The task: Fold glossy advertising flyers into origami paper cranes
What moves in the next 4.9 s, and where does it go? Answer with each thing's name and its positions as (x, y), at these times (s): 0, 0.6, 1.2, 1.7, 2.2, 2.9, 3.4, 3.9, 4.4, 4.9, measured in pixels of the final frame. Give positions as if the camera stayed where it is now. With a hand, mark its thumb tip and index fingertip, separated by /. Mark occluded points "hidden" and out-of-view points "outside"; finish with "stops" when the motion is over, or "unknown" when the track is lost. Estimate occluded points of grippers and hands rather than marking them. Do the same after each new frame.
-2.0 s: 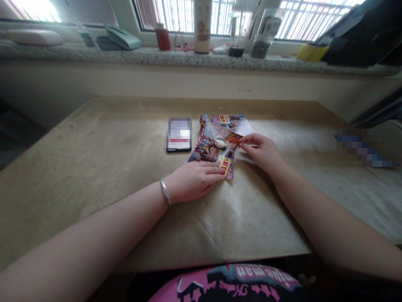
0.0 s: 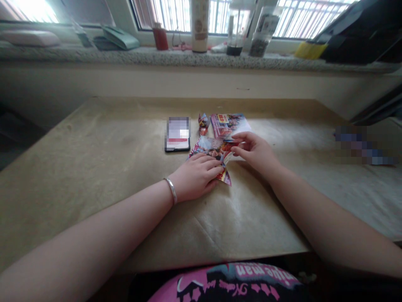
partly folded glossy flyer: (215, 154) (217, 153) (215, 154) (216, 155) (216, 163) (217, 160) (221, 156) (219, 157) stops
left hand: (219, 180)/(225, 171) (220, 180)/(227, 171) (217, 178)/(218, 171) (219, 178)/(215, 174) (217, 177)/(221, 143) (217, 184)/(219, 140) (218, 182)/(219, 162) (220, 177)/(226, 171) (215, 172)/(210, 170) (215, 171)/(212, 173)
right hand: (231, 150)/(232, 140) (227, 147)/(235, 150) (228, 147)/(238, 150) (228, 153)/(239, 154) (228, 158)/(233, 159) (229, 154)/(228, 149) (228, 146)/(235, 146) (228, 148)/(233, 147) (230, 153)/(231, 152) (232, 152)/(233, 150)

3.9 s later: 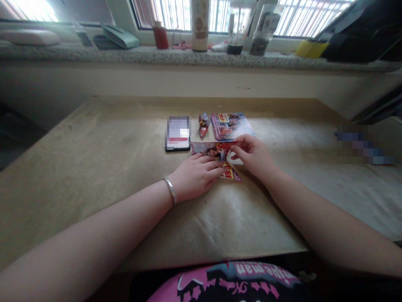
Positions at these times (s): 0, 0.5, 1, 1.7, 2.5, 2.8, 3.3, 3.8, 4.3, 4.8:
partly folded glossy flyer: (219, 156) (217, 157) (217, 156) (217, 162) (218, 154) (217, 166) (216, 162) (216, 158) (209, 150) (210, 156)
left hand: (220, 176)/(226, 170) (215, 171)/(210, 169) (215, 170)/(212, 172) (211, 166)/(220, 143) (214, 165)/(211, 165) (218, 173)/(222, 144) (213, 170)/(217, 135) (212, 168)/(217, 135) (211, 158)/(210, 136) (217, 165)/(212, 143)
right hand: (228, 147)/(233, 146) (230, 153)/(231, 151) (232, 151)/(233, 149) (229, 151)/(229, 149) (229, 151)/(234, 150) (230, 156)/(228, 154) (228, 156)/(228, 155) (228, 156)/(227, 155) (221, 164)/(220, 151) (225, 157)/(219, 154)

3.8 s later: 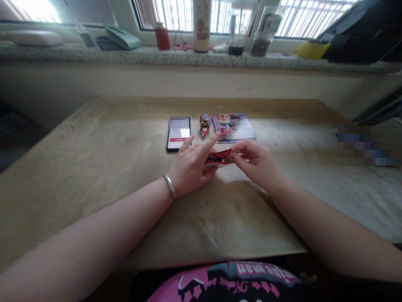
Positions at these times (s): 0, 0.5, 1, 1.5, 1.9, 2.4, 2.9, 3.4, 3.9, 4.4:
partly folded glossy flyer: (217, 158) (211, 150) (212, 156) (215, 155) (217, 155) (218, 155) (216, 152) (219, 144) stops
left hand: (213, 168)/(219, 135) (213, 158)/(212, 136) (219, 165)/(214, 143) (219, 159)/(216, 149) (219, 156)/(215, 153) (218, 159)/(214, 156) (210, 153)/(210, 152) (215, 156)/(212, 156) (214, 157)/(212, 156) (216, 157)/(216, 153)
right hand: (230, 156)/(229, 155) (223, 165)/(222, 151) (226, 157)/(221, 154) (228, 156)/(224, 154) (229, 157)/(224, 155) (228, 157)/(222, 155) (229, 158)/(231, 150) (233, 157)/(234, 158) (232, 158)/(235, 160) (230, 160)/(227, 161)

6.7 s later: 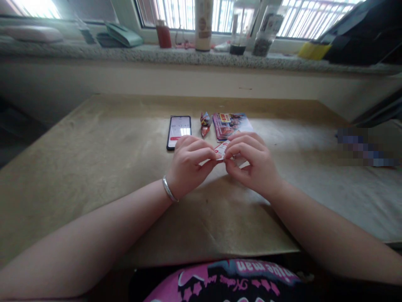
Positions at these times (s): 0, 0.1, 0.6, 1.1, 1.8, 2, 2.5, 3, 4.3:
partly folded glossy flyer: (220, 152) (221, 150) (223, 146) (223, 145) (222, 144) (225, 139) (223, 141) (221, 154) (222, 158)
left hand: (224, 159)/(216, 162) (224, 159)/(216, 162) (221, 157)/(213, 161) (217, 155)/(211, 159) (217, 156)/(212, 158) (215, 153)/(212, 151) (207, 152)/(207, 156) (203, 158)/(214, 161) (214, 166)/(215, 167)
right hand: (229, 159)/(227, 162) (230, 159)/(227, 161) (233, 156)/(232, 159) (236, 154)/(236, 157) (234, 153)/(231, 155) (236, 153)/(233, 156) (240, 148)/(240, 146) (233, 152)/(234, 139) (241, 162)/(235, 164)

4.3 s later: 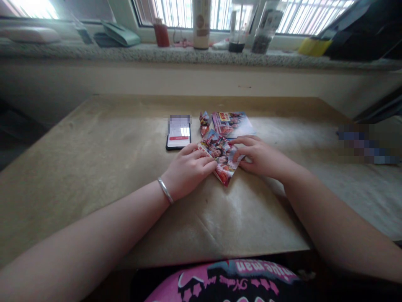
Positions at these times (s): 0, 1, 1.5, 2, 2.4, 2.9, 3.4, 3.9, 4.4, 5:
partly folded glossy flyer: (221, 157) (217, 154) (217, 156) (216, 153) (217, 153) (215, 151) (217, 153) (217, 153) (220, 153) (221, 153)
left hand: (213, 166)/(214, 166) (219, 182)/(226, 177) (217, 185)/(225, 186) (217, 185)/(220, 187) (218, 180)/(226, 177) (220, 181)/(227, 179) (220, 178)/(223, 177) (222, 186)/(228, 168) (223, 183)/(229, 169) (220, 179)/(227, 166)
right hand: (241, 161)/(235, 163) (233, 163)/(228, 163) (235, 156)/(233, 157) (241, 150)/(240, 151) (235, 150)/(238, 151) (233, 146)/(238, 133) (236, 143)/(241, 149) (231, 148)/(240, 151) (228, 153)/(240, 153) (228, 155)/(234, 152)

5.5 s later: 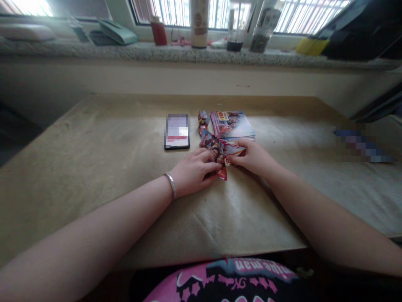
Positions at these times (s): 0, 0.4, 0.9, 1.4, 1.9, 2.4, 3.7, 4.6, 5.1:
partly folded glossy flyer: (219, 152) (219, 161) (217, 160) (214, 158) (207, 148) (212, 152) (219, 150) stops
left hand: (218, 176)/(222, 169) (222, 181)/(224, 144) (217, 175)/(217, 136) (218, 171)/(210, 127) (214, 159)/(206, 133) (212, 157)/(215, 149) (217, 157)/(217, 156) (216, 156)/(211, 159) (215, 156)/(212, 158)
right hand: (227, 159)/(231, 155) (225, 161)/(226, 159) (226, 156)/(228, 155) (226, 155)/(229, 151) (219, 163)/(218, 149) (224, 155)/(221, 150) (225, 156)/(225, 158) (227, 157)/(226, 158) (223, 159)/(222, 162)

